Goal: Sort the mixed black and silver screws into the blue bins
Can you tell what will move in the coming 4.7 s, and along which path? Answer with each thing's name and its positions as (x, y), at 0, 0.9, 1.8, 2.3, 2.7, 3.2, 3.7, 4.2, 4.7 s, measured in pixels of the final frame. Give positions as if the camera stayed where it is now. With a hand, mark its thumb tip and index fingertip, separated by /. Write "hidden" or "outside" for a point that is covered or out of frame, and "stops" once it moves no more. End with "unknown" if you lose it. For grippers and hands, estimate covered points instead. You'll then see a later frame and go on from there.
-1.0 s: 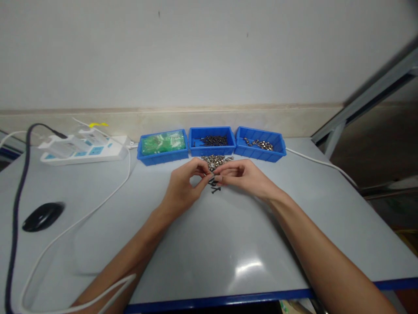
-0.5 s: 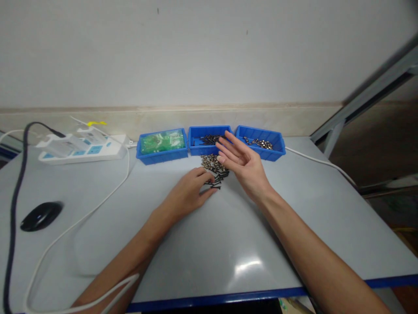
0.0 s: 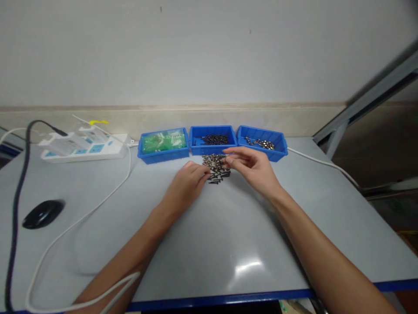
black screw: hidden (205, 192) (205, 192) (208, 188) (208, 181) (215, 175) hidden hidden hidden
black screw: hidden (210, 191) (210, 191) (212, 191) (213, 185) (213, 185) (211, 183) (215, 176) hidden
left hand: (209, 175)/(210, 176) (203, 178)/(205, 180) (206, 184)/(212, 186) (206, 188)/(211, 190) (206, 182)/(209, 184) (210, 176)/(210, 177) (210, 184)/(210, 186) (212, 181)/(212, 176) (207, 176)/(214, 174)
right hand: (225, 159)/(222, 153) (226, 165)/(225, 137) (220, 165)/(217, 164) (225, 161)/(219, 145) (224, 163)/(219, 152) (220, 178)/(218, 173) (226, 162)/(226, 136) (218, 181)/(212, 174) (228, 160)/(224, 143)

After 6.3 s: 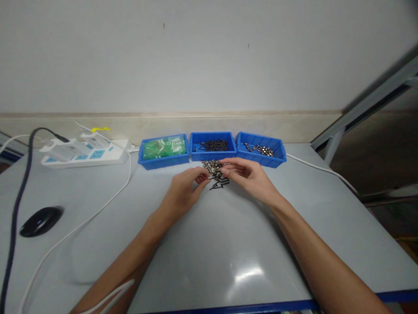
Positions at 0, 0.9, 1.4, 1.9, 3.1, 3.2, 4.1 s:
silver screw: hidden hidden (217, 183) (247, 154) hidden hidden hidden
black screw: hidden hidden hidden hidden (212, 189) (212, 189) (219, 182)
left hand: (208, 180)/(209, 179) (209, 182)/(211, 182) (214, 186)/(208, 181) (209, 185)/(212, 182) (213, 193)/(213, 184) (212, 193)/(212, 188) (215, 191)/(213, 182)
right hand: (221, 172)/(218, 164) (226, 169)/(224, 149) (222, 189)/(214, 182) (249, 149)/(254, 144) (221, 177)/(219, 173) (224, 171)/(221, 153) (219, 186)/(219, 183)

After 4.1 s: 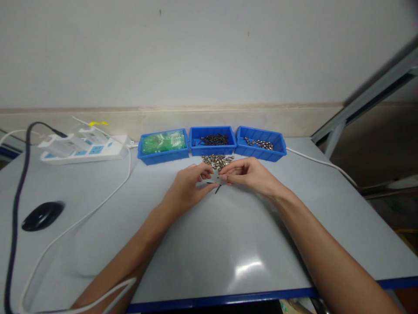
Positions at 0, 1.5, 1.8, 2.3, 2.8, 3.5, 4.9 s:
black screw: (217, 189) (217, 189) (221, 186) (215, 180) (215, 180) (216, 177) hidden
left hand: (215, 184)/(213, 176) (215, 185)/(213, 183) (222, 190)/(219, 183) (210, 181)/(209, 183) (197, 173)/(198, 175) (210, 177)/(211, 181) (206, 176)/(211, 175)
right hand: (219, 179)/(219, 177) (227, 161)/(225, 156) (227, 163)/(224, 158) (214, 164)/(209, 160) (214, 164)/(206, 159) (225, 149)/(225, 147) (231, 161)/(231, 141)

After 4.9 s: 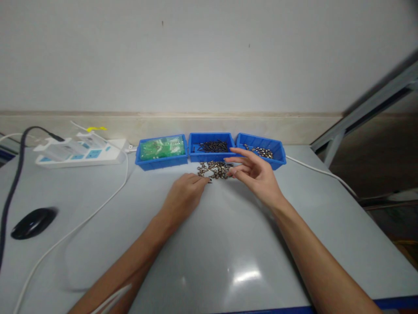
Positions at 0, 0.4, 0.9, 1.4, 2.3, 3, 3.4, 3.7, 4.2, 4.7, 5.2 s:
black screw: hidden hidden hidden hidden (211, 179) (213, 180) (220, 181) hidden hidden hidden hidden
silver screw: hidden hidden hidden hidden hidden hidden hidden hidden (207, 180) (215, 185) (230, 173)
left hand: (204, 183)/(209, 183) (207, 182)/(209, 176) (206, 183)/(207, 185) (206, 182)/(206, 183) (211, 188)/(215, 182) (212, 184)/(210, 181) (208, 185)/(210, 181) (198, 182)/(204, 180) (205, 183)/(208, 178) (197, 178)/(204, 171) (202, 182)/(209, 179)
right hand: (230, 171)/(230, 150) (215, 191)/(209, 181) (224, 171)/(224, 149) (226, 171)/(223, 158) (222, 175)/(221, 169) (217, 187)/(212, 181) (220, 185)/(219, 178) (226, 171)/(228, 145) (221, 179)/(217, 171) (220, 189)/(217, 181) (230, 173)/(228, 170)

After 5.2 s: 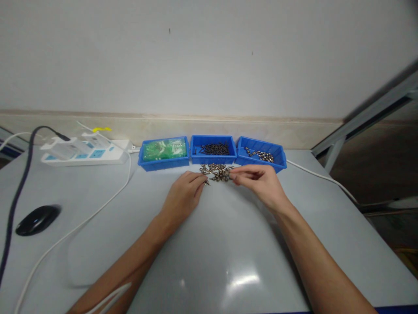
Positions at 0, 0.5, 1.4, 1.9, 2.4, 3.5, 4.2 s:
pile of silver screws: (217, 172) (217, 172) (217, 172) (213, 179) (211, 182) stops
silver screw: hidden hidden hidden hidden (212, 210) (212, 197) (214, 185)
left hand: (203, 184)/(210, 181) (200, 182)/(203, 181) (204, 178)/(209, 170) (202, 180)/(215, 172) (207, 178)/(214, 168) (212, 198)/(213, 199) (216, 187)/(208, 178)
right hand: (231, 176)/(229, 173) (227, 173)/(225, 169) (251, 158)/(253, 149) (224, 179)/(216, 170) (219, 176)/(211, 170) (226, 192)/(224, 186) (222, 187)/(216, 176)

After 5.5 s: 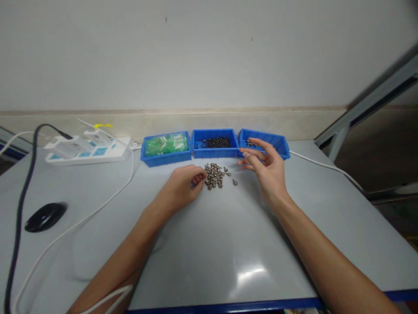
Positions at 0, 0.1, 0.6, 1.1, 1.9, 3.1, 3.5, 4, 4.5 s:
silver screw: (205, 177) (205, 176) (215, 178) (233, 160) hidden hidden hidden hidden hidden
silver screw: hidden hidden hidden hidden hidden (217, 178) (249, 150) hidden hidden
silver screw: hidden hidden hidden hidden hidden hidden (206, 176) (210, 172) (217, 175)
left hand: (201, 180)/(207, 181) (203, 178)/(207, 179) (216, 180)/(206, 168) (207, 184)/(210, 175) (201, 183)/(205, 182) (220, 179)/(204, 170) (204, 179)/(211, 177) (212, 174)/(207, 169) (217, 176)/(209, 172)
right hand: (243, 152)/(248, 139) (241, 153)/(245, 142) (217, 184)/(213, 178) (236, 158)/(236, 152) (243, 153)/(244, 145) (219, 181)/(215, 177) (249, 151)/(254, 141) (229, 166)/(226, 156) (221, 175)/(218, 172)

